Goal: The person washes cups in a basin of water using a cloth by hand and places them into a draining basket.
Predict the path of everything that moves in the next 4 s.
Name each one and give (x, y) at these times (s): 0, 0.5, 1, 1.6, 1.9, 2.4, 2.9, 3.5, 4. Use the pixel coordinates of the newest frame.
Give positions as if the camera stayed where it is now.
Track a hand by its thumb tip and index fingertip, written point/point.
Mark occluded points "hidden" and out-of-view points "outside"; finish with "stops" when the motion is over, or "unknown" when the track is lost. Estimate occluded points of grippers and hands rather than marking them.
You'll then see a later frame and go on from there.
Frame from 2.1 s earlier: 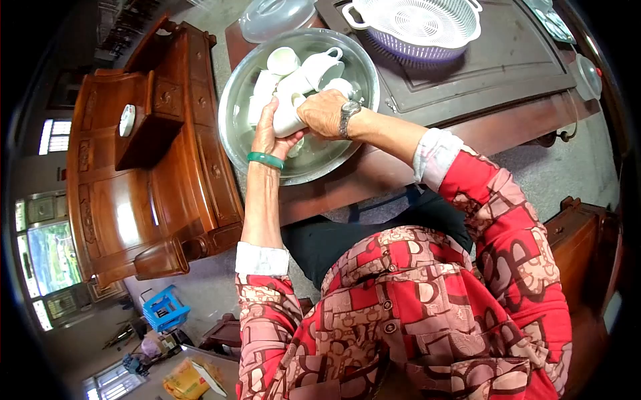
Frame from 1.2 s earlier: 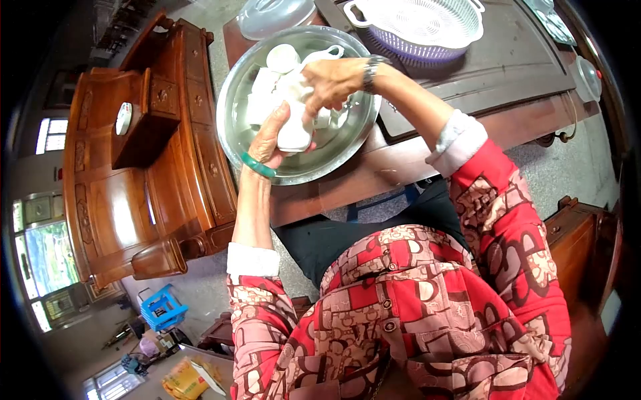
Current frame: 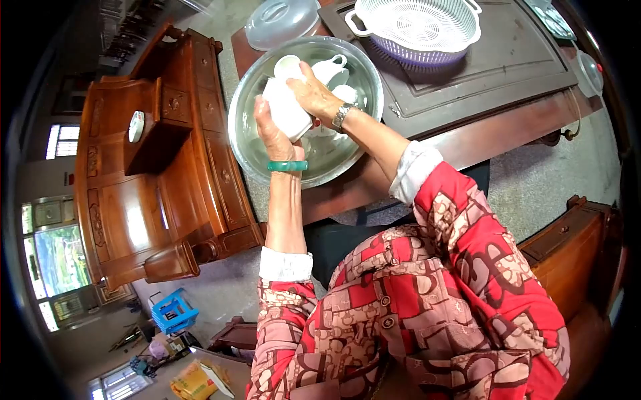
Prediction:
white ceramic cup: (290, 116) (292, 118) (281, 116) (285, 116) (273, 109) (277, 117) (259, 125) (266, 126) (283, 117)
white washing cloth: (283, 89) (282, 92) (284, 90) (280, 88) (274, 97) (285, 90) (301, 141) (297, 109) (290, 92)
left hand: (256, 100)/(275, 88) (259, 105)/(279, 91) (252, 109)/(275, 92) (250, 109)/(273, 89) (245, 110)/(271, 92) (242, 104)/(269, 87) (221, 120)/(253, 105) (236, 120)/(260, 111) (253, 106)/(274, 94)
right hand: (282, 92)/(287, 73) (284, 96)/(285, 86) (280, 92)/(283, 80) (279, 87)/(278, 89) (269, 109)/(270, 90) (280, 96)/(279, 91) (305, 144)/(313, 134) (296, 112)/(294, 103) (280, 95)/(282, 98)

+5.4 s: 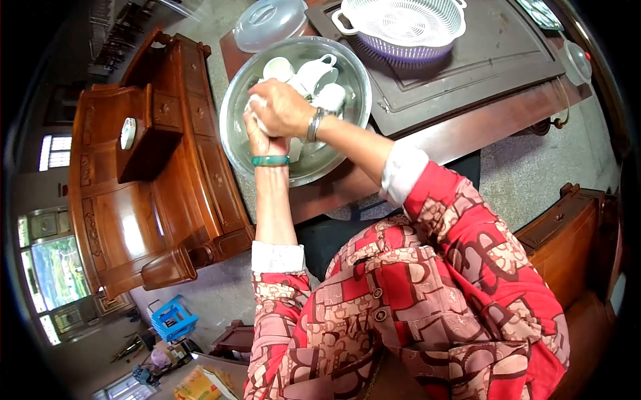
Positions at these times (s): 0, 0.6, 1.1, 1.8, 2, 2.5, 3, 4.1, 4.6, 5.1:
white ceramic cup: (264, 120) (277, 120) (280, 127) (283, 119) (283, 119) (278, 118) (251, 138) (311, 138) (312, 139) (288, 128)
white washing cloth: (257, 103) (275, 106) hidden hidden hidden hidden (313, 106) (323, 107) (322, 105) (319, 110)
left hand: (245, 106)/(264, 96) (304, 131)/(263, 95) (300, 142)/(265, 85) (300, 131)/(270, 74) (300, 136)/(273, 76) (299, 132)/(265, 82) (280, 141)/(216, 115) (324, 149)/(303, 124) (321, 145)/(304, 120) (306, 135)/(287, 116)
right hand: (254, 103)/(257, 96) (270, 122)/(274, 115) (295, 132)/(276, 113) (288, 120)/(289, 118) (300, 125)/(296, 120) (295, 119)/(291, 113) (329, 109)/(330, 103) (330, 112)/(331, 101) (329, 108)/(330, 100) (331, 105)/(331, 99)

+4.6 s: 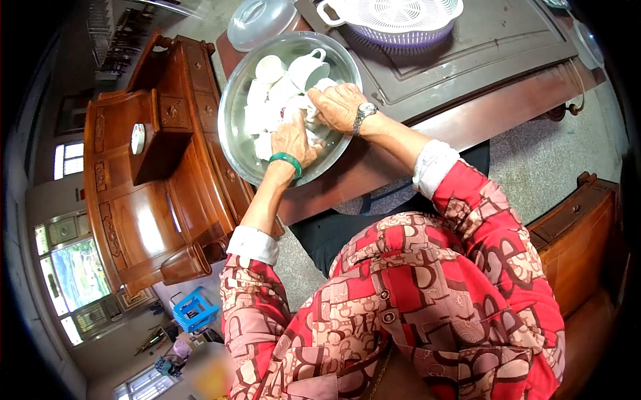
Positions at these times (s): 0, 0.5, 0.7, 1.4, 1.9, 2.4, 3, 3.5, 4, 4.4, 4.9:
white ceramic cup: (309, 138) (282, 130) (261, 136) (246, 143) (240, 127) outside outside stops
white ceramic cup with red logo: hidden hidden hidden hidden hidden hidden hidden hidden hidden (297, 118) (305, 128)
left hand: (318, 144)/(298, 120) (298, 137)/(281, 117) (284, 135)/(267, 110) (271, 134)/(259, 116) (255, 116)/(241, 101) outside outside outside (285, 54)/(283, 55) (302, 130)/(286, 107) (311, 126)/(308, 130)

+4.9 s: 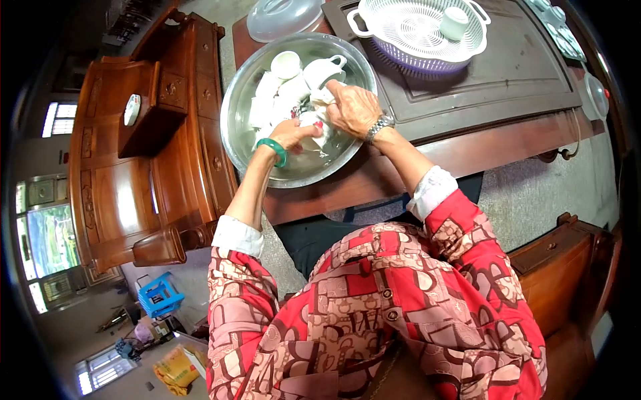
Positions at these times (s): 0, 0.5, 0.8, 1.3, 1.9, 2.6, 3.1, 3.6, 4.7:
white ceramic cup with red logo: (314, 130) (298, 120) (299, 119) (316, 124) (312, 121) (310, 120) (301, 122) (293, 119) (291, 130)
white washing cloth: (322, 99) (323, 99) (324, 97) (314, 106) (301, 117) (318, 108) hidden hidden hidden
left hand: (321, 129)/(315, 132) (282, 104)/(305, 107) (280, 108)/(302, 105) (294, 111)/(311, 110) (297, 113)/(307, 114) (297, 109)/(303, 108) (278, 113)/(291, 110) (271, 118)/(284, 105) (285, 134)/(286, 115)
right hand: (336, 104)/(336, 94) (334, 105)/(337, 94) (336, 103)/(331, 89) (316, 136)/(310, 120) (307, 136)/(308, 124) (315, 118)/(318, 125) (308, 119)/(313, 115) (303, 120)/(310, 111) (314, 118)/(317, 113)

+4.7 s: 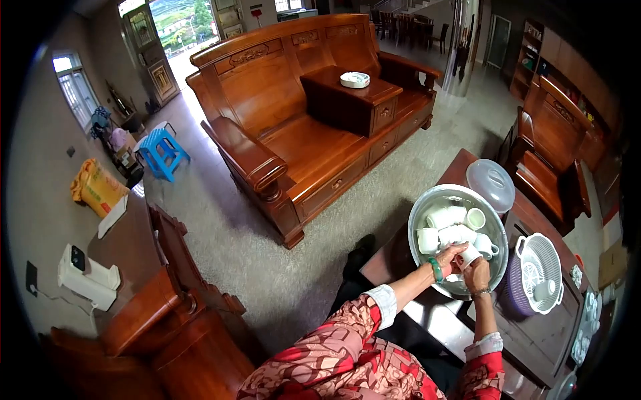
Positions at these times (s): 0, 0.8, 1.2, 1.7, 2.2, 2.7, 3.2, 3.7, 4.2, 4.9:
white ceramic cup with red logo: (468, 255) (469, 253) (468, 258) (469, 255) (461, 253) (455, 240) (454, 244) (451, 248) (453, 237) (455, 237)
white washing cloth: hidden hidden hidden (480, 257) (473, 258) (458, 261) (469, 240) (467, 243) (459, 258) (471, 251)
left hand: (469, 254)/(472, 246) (471, 233)/(474, 243) (465, 244)/(473, 249) (472, 238)/(474, 247) (464, 236)/(468, 237) (448, 224)/(458, 230) (461, 235)/(466, 231) (458, 232)/(467, 236) (447, 224)/(458, 224) (451, 223)/(461, 228)
right hand: (467, 261)/(468, 260) (467, 258)/(465, 263) (467, 269)/(470, 269) (472, 266)/(473, 265) (471, 263)/(474, 262) (459, 274)/(460, 274) (472, 254)/(476, 238) (466, 258)/(472, 241) (466, 272)/(468, 270) (473, 256)/(479, 252)

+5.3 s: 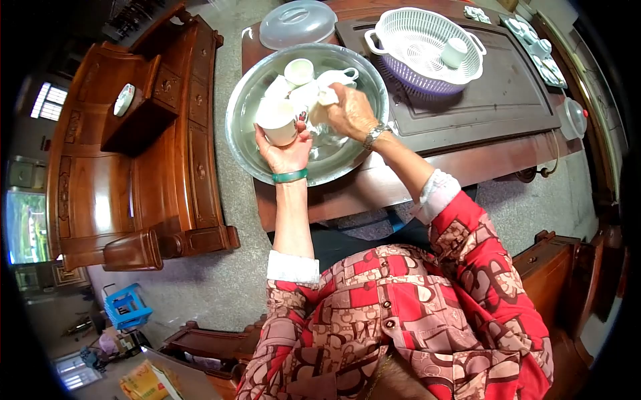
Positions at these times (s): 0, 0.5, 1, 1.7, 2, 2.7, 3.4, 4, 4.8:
white ceramic cup with red logo: (277, 123) (293, 131) (301, 128) (297, 122) (296, 117) (289, 119) (311, 128) (313, 125) (264, 84)
white washing cloth: (322, 105) (301, 122) (307, 120) (307, 124) (311, 120) (302, 119) (340, 103) stops
left hand: (254, 123)/(282, 108) (274, 115)/(291, 109) (284, 113)/(291, 110) (275, 110)/(293, 101) (273, 116)/(291, 100) (270, 114)/(285, 102) (302, 108)/(306, 108) (325, 131)/(302, 117) (281, 77)/(245, 68)
right hand: (332, 104)/(329, 92) (313, 126)/(304, 121) (312, 129)/(308, 125) (316, 125)/(315, 124) (307, 123)/(307, 124) (315, 124)/(309, 117) (353, 108)/(348, 98) (352, 115)/(350, 105) (353, 115)/(351, 107)

